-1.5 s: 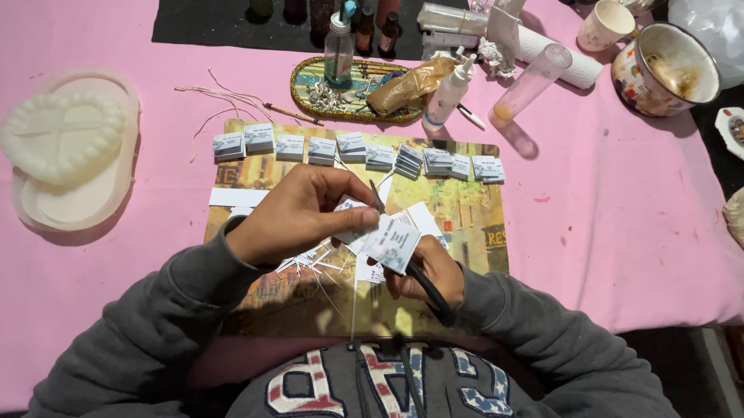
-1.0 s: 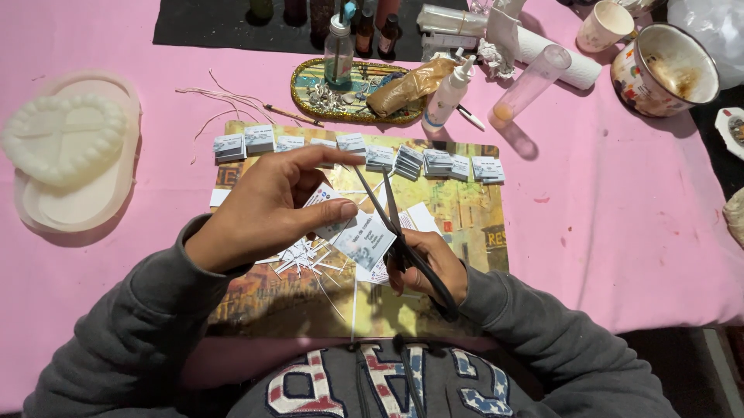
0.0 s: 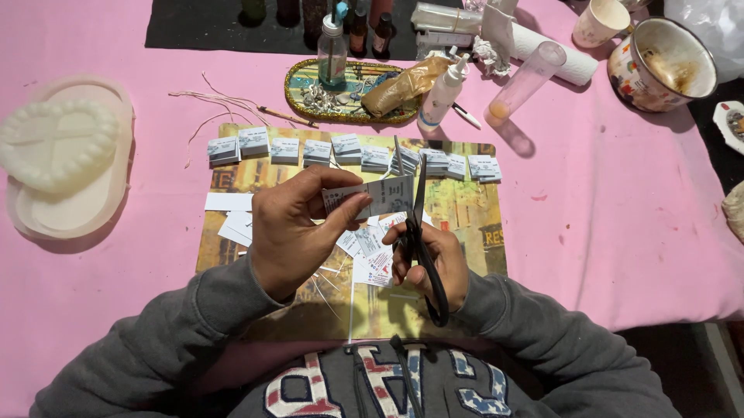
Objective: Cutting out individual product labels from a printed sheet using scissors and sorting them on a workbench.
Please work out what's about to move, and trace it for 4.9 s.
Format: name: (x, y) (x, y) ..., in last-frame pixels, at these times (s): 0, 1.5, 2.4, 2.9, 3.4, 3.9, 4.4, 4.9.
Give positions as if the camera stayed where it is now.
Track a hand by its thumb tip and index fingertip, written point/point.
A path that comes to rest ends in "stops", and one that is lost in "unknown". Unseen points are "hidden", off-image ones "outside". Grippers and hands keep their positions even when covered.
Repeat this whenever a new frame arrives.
black-handled scissors: (417, 238) (417, 238) (416, 232) (416, 230) (420, 228) (405, 275) (406, 287) (406, 287)
printed paper label: (369, 199) (368, 199) (365, 194) (366, 194) (365, 193) (356, 188) (367, 189) (384, 223)
left hand: (362, 200)/(357, 185) (363, 203)/(358, 187) (357, 198)/(354, 183) (359, 198)/(355, 184) (358, 196)/(353, 179) (352, 190)/(344, 152) (361, 195)/(357, 170) (369, 214)/(378, 195)
right hand: (421, 276)/(391, 236) (419, 275)/(390, 237) (411, 270)/(396, 245) (408, 269)/(398, 250) (401, 259)/(400, 248) (431, 300)/(433, 260) (401, 187)/(402, 157) (394, 202)/(383, 182)

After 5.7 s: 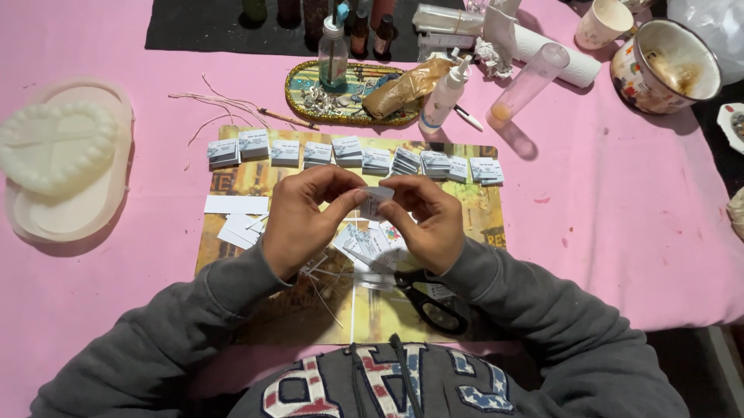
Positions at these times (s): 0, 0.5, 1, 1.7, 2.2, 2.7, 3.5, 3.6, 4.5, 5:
printed paper label: (375, 202) (382, 196) (382, 197) (383, 206) (377, 194) (376, 237) (385, 274) (384, 272) (384, 274) (376, 290)
left hand: (363, 196)/(363, 190) (367, 202)/(369, 192) (369, 203)/(372, 193) (369, 209)/(371, 199) (361, 201)/(361, 193) (375, 246)/(365, 240) (374, 281)/(368, 259) (376, 277)/(372, 272) (377, 290)/(378, 281) (372, 294)/(367, 287)
right hand: (385, 212)/(385, 183) (391, 202)/(391, 181) (393, 199)/(393, 185) (391, 205)/(394, 201) (388, 203)/(392, 192) (389, 238)/(383, 231) (400, 270)/(395, 263) (392, 274)/(395, 264) (395, 286)/(397, 274) (424, 281)/(421, 270)

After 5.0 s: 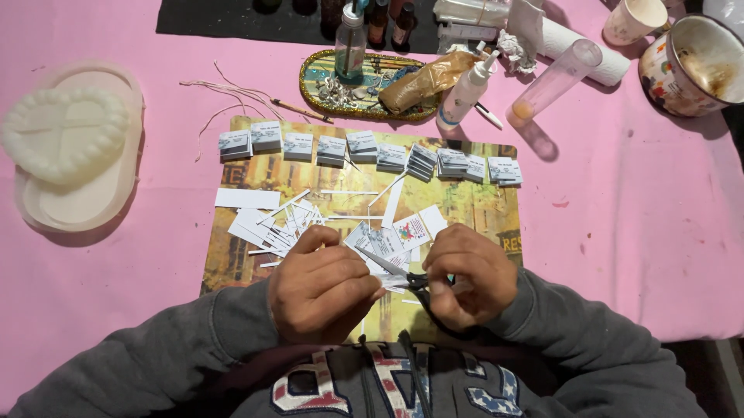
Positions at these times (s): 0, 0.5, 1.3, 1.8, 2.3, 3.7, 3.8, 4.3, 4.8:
printed paper label: (381, 287) (396, 296) (400, 276) (391, 246) (379, 250) (364, 262) (360, 266) (357, 273) (344, 297)
left hand: (377, 290)/(372, 284) (384, 298)/(390, 289) (379, 287)/(386, 277) (382, 270)/(398, 215) (243, 152)/(233, 121) (239, 165)/(234, 137) (219, 154)/(214, 126) (234, 166)/(226, 124) (395, 184)/(409, 152)
right hand: (430, 278)/(428, 267) (406, 295)/(401, 287) (408, 281)/(405, 272) (408, 271)/(398, 260) (410, 257)/(388, 253) (394, 270)/(376, 262) (391, 279)/(371, 268) (389, 282)/(370, 273) (377, 305)/(356, 294)

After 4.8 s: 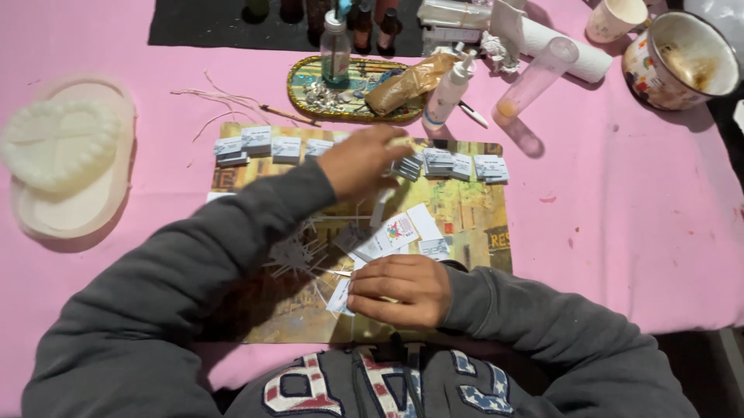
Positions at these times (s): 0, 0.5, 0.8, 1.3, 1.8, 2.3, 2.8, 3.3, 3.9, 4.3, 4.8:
printed paper label: (342, 296) (337, 306) (337, 304) (336, 306) (393, 240) (435, 174) (425, 157) (422, 158) (415, 167) (438, 156) (439, 155)
fanned stack of folded labels: (407, 166) (407, 166) (407, 166) (407, 166) (416, 161) (411, 153) (411, 157) (412, 154) (411, 151) (413, 157) (412, 159)
left hand: (394, 184)/(407, 153) (413, 210)/(414, 171) (418, 219)/(414, 169) (405, 180)/(411, 143) (401, 160)/(399, 152) (399, 142)/(396, 143) (401, 147)/(389, 148) (398, 154)/(401, 145) (395, 142)/(392, 143) (397, 152)/(390, 152) (398, 164)/(394, 156)
right hand: (375, 304)/(353, 293) (359, 318)/(345, 304) (366, 314)/(347, 302) (358, 316)/(344, 303) (410, 258)/(399, 247) (457, 183)/(450, 171) (442, 167)/(431, 150) (441, 165)/(430, 149) (443, 182)/(425, 167) (459, 177)/(447, 148) (468, 177)/(454, 153)

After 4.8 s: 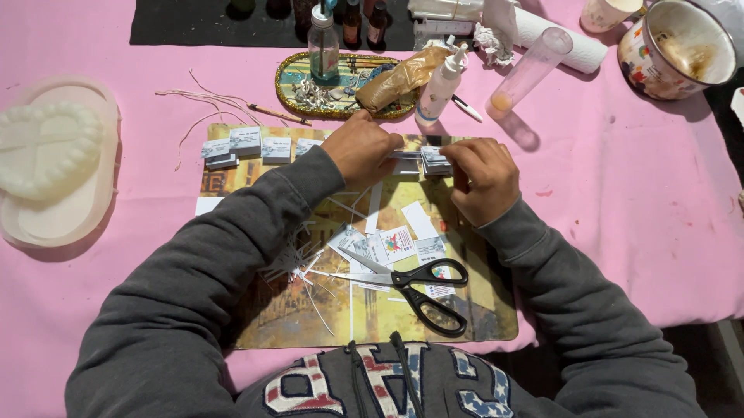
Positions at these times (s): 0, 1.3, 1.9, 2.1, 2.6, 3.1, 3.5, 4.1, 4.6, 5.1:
black-handled scissors: (406, 281) (406, 281) (406, 281) (406, 281) (406, 281) (402, 271) (400, 268) (477, 218) (460, 244) (423, 211)
printed paper label: (432, 153) (433, 154) (417, 159) (407, 162) (407, 158) (400, 159) (400, 159) (400, 159) (400, 159) hidden
printed label with colorful logo: (384, 246) (384, 246) (384, 246) (384, 246) (384, 246) (384, 246) (384, 246) (379, 239) (372, 244) (329, 215)
fanned stack of folded labels: (406, 159) (411, 160) (407, 161) (402, 163) (403, 165) (390, 176) stops
left hand: (392, 164)/(388, 156) (397, 161)/(387, 155) (400, 152)/(386, 156) (400, 153)/(387, 155) (391, 165)/(388, 159) (355, 261)/(360, 223) (335, 243)/(342, 232) (340, 247)/(344, 233) (334, 248)/(333, 228) (321, 209)/(315, 199)
right hand: (462, 175)/(447, 151) (459, 183)/(442, 159) (445, 174)/(429, 158) (425, 181)/(413, 162) (418, 194)/(411, 175) (408, 287)/(410, 248) (413, 281)/(408, 260) (474, 233)/(470, 218) (470, 223)/(451, 225) (417, 235)/(392, 190)

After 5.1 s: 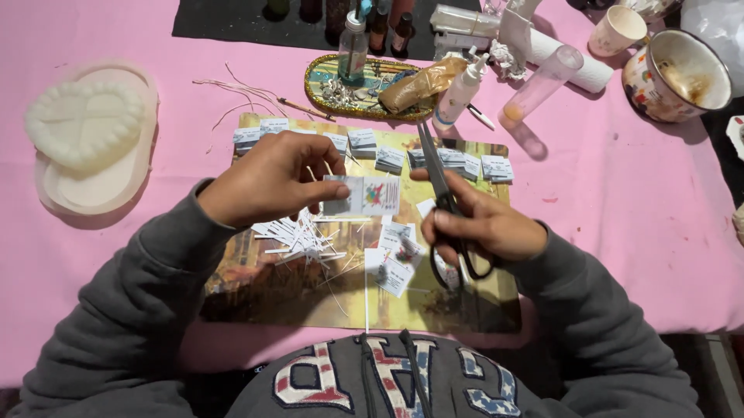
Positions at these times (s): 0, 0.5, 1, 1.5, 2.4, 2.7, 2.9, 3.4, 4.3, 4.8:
black-handled scissors: (445, 202) (430, 202) (440, 228) (437, 230) (437, 229) (437, 227) (437, 226) (437, 226) (442, 231) (441, 224)
printed label with colorful logo: (362, 195) (364, 154) (383, 171) (393, 191) (391, 191) (391, 190) (390, 190) (390, 191) (385, 193) (391, 175)
left hand: (345, 193)/(339, 184) (332, 160)/(334, 149) (349, 172)/(350, 162) (362, 191)/(365, 181) (361, 194)/(364, 184) (362, 193)/(362, 183) (359, 193)/(363, 183) (360, 194)/(363, 182) (354, 195)/(355, 191) (366, 197)/(360, 186)
right hand: (436, 225)/(413, 181) (435, 228)/(414, 208) (455, 287)/(411, 239) (450, 285)/(413, 235) (443, 281)/(415, 247) (445, 277)/(417, 249) (442, 275)/(415, 244) (435, 272)/(415, 239) (441, 281)/(421, 249) (447, 270)/(415, 242)

